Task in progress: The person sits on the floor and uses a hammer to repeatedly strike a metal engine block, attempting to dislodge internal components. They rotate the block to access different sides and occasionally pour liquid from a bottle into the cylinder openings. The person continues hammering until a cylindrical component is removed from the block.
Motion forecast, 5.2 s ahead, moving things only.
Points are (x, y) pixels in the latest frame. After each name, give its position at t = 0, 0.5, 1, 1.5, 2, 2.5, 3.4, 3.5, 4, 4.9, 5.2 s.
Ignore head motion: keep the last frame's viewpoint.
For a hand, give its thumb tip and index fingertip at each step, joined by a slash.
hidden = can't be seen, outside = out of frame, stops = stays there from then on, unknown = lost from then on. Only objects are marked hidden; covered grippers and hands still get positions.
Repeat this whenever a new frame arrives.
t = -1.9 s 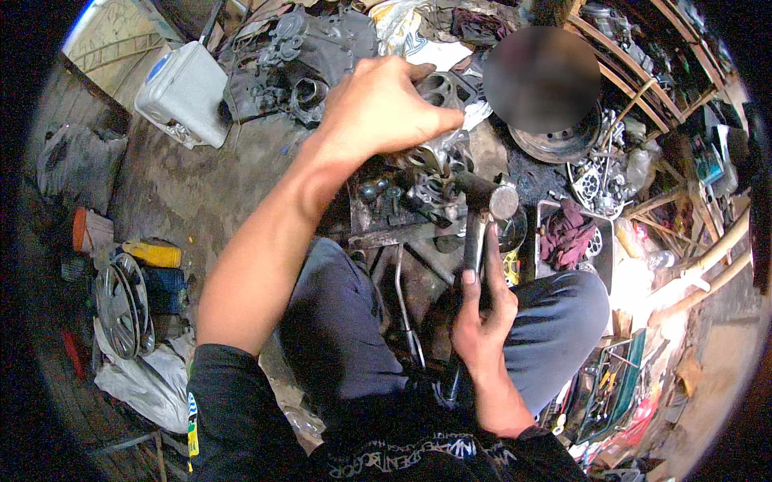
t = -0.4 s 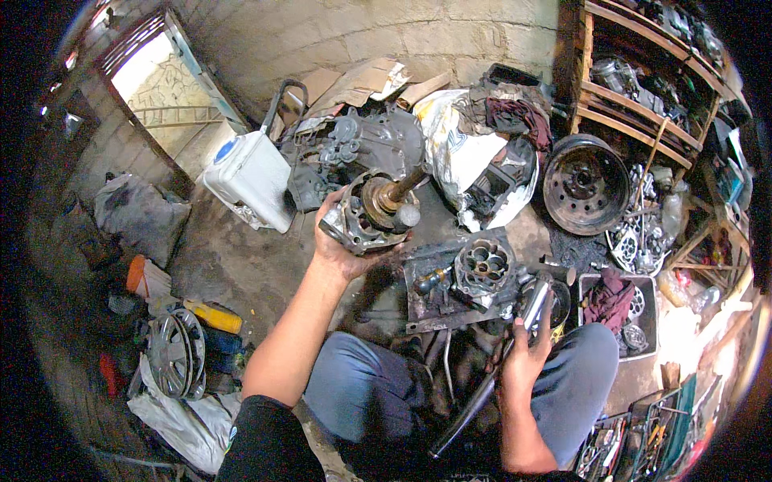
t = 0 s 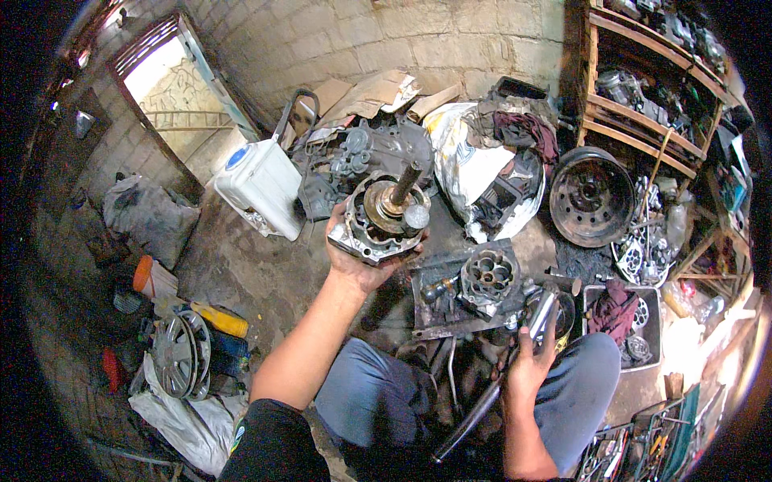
metal cylinder block half with rusty shaft: (384, 217) (383, 219) (394, 227) (417, 231) (416, 234) (420, 236) (434, 249) (433, 245) (438, 244) (447, 248) (451, 250)
hammer with steel pipe handle: (516, 359) (516, 358) (516, 357) (519, 356) (529, 336) (534, 331) (578, 334) (602, 339) (556, 328) stops
left hand: (339, 197)/(395, 185) (332, 199)/(381, 179) (371, 215)/(392, 173) (440, 242)/(367, 170) (380, 211)/(417, 194) (387, 215)/(426, 198) (409, 224)/(435, 209) (407, 220)/(433, 206) (409, 215)/(438, 201) (477, 266)/(424, 202) (477, 270)/(431, 205)
right hand: (525, 330)/(555, 303) (524, 331)/(553, 304) (526, 330)/(554, 304) (525, 332)/(555, 305) (533, 347)/(554, 304) (537, 342)/(563, 300) (583, 340)/(597, 302) (601, 343)/(612, 309) (566, 330)/(588, 295) (564, 324)/(577, 293) (557, 326)/(570, 294)

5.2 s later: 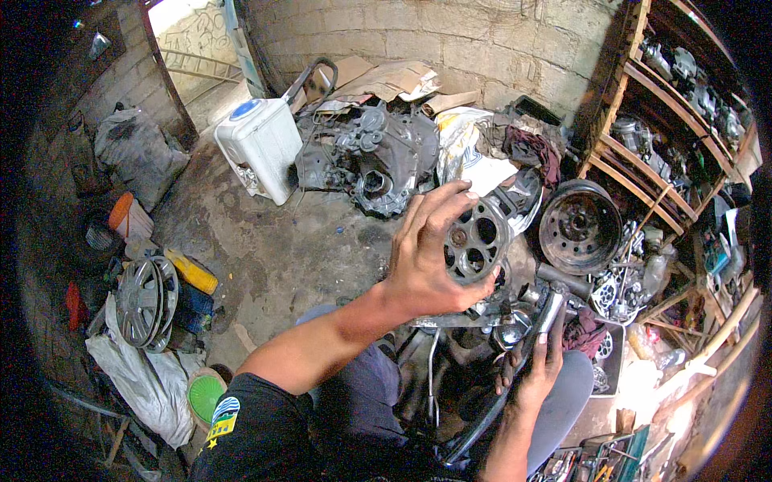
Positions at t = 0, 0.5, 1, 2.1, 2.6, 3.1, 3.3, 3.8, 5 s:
metal cylinder block half with rusty shaft: (473, 241) (461, 239) (437, 226) (482, 298) (492, 306) (488, 302) (486, 304) (437, 221) (420, 236)
hammer with steel pipe handle: (537, 337) (545, 344) (529, 335) (535, 344) (545, 343) (546, 338) (543, 338) (549, 357) (516, 357)
left hand: (488, 265)/(471, 194) (475, 245)/(456, 187) (426, 195)/(439, 188) (482, 264)/(500, 282) (498, 278)/(508, 288) (495, 276)/(504, 274) (494, 280)/(504, 276) (422, 183)/(454, 187) (416, 207)/(423, 219)
right hand: (543, 333)/(557, 308) (538, 351)/(567, 327) (530, 334)/(556, 309) (503, 331)/(538, 316) (511, 331)/(540, 323) (507, 333)/(538, 322) (501, 334)/(534, 323) (556, 340)/(560, 332) (530, 331)/(521, 332)

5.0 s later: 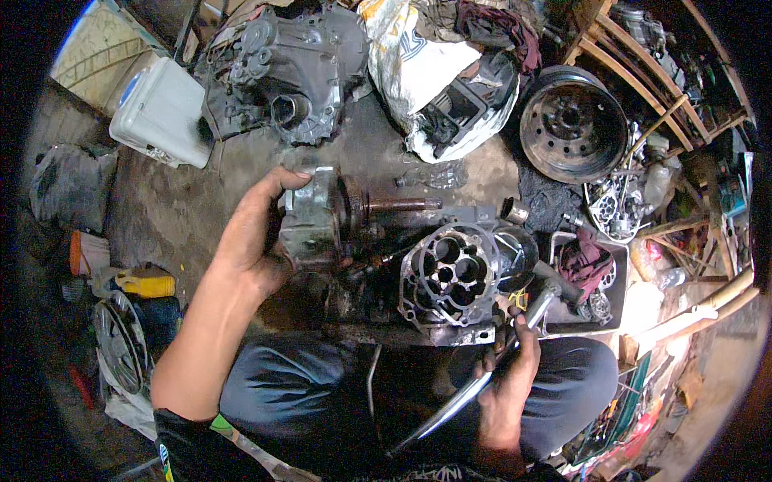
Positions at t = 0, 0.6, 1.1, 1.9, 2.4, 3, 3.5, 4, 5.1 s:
metal cylinder block half with rusty shaft: (323, 217) (328, 226) (306, 240) (285, 245) (317, 262) (443, 287) (447, 343) (505, 381) (483, 339)
hammer with steel pipe handle: (507, 352) (546, 336) (538, 321) (550, 364) (534, 419) (571, 455) (562, 399) (543, 381) (505, 351)
left hand: (299, 171)/(324, 179) (293, 186)/(321, 181) (270, 202)/(299, 180) (227, 207)/(277, 185) (255, 217)/(308, 193) (426, 239)/(443, 219) (418, 358)/(448, 252) (494, 373)/(511, 344) (460, 330)/(490, 316)
right hand: (525, 315)/(512, 309) (513, 315)/(522, 311) (491, 310)/(518, 290) (547, 308)/(556, 301) (547, 348)/(560, 335) (600, 409)/(598, 408) (576, 362)/(574, 363) (553, 349)/(555, 350) (536, 331)/(526, 335)

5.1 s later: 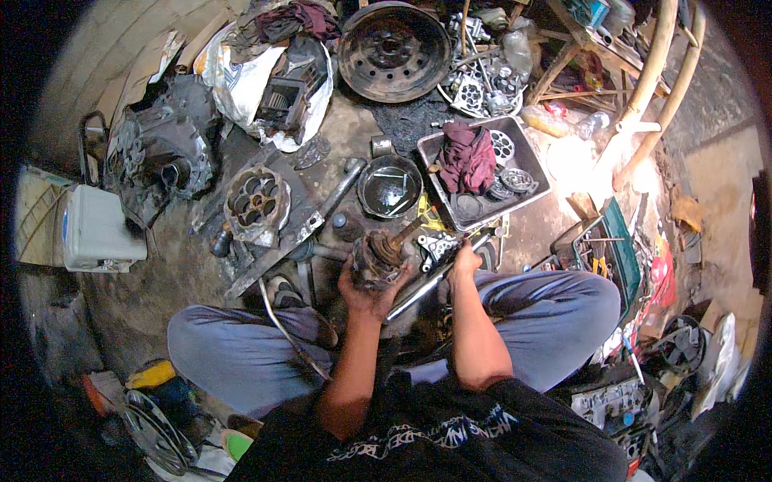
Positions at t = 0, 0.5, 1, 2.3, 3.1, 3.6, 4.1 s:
metal cylinder block half with rusty shaft: (379, 257) (338, 270) (328, 274) (375, 258) (480, 195) (469, 199) (462, 204)
hammer with steel pipe handle: (444, 268) (408, 284) (411, 282) (409, 290) (409, 290) (409, 290) hidden
left hand: (349, 257)/(373, 234) (330, 258)/(349, 234) (322, 265)/(339, 240) (349, 254)/(373, 233) (389, 254)/(392, 248) (379, 257)/(377, 246) (439, 308)/(414, 255)
right hand: (467, 235)/(462, 244) (414, 262)/(420, 263) (407, 278)/(419, 278) (402, 231)/(413, 224) (499, 202)/(503, 206) (485, 205)/(494, 211) (387, 217)/(397, 193)

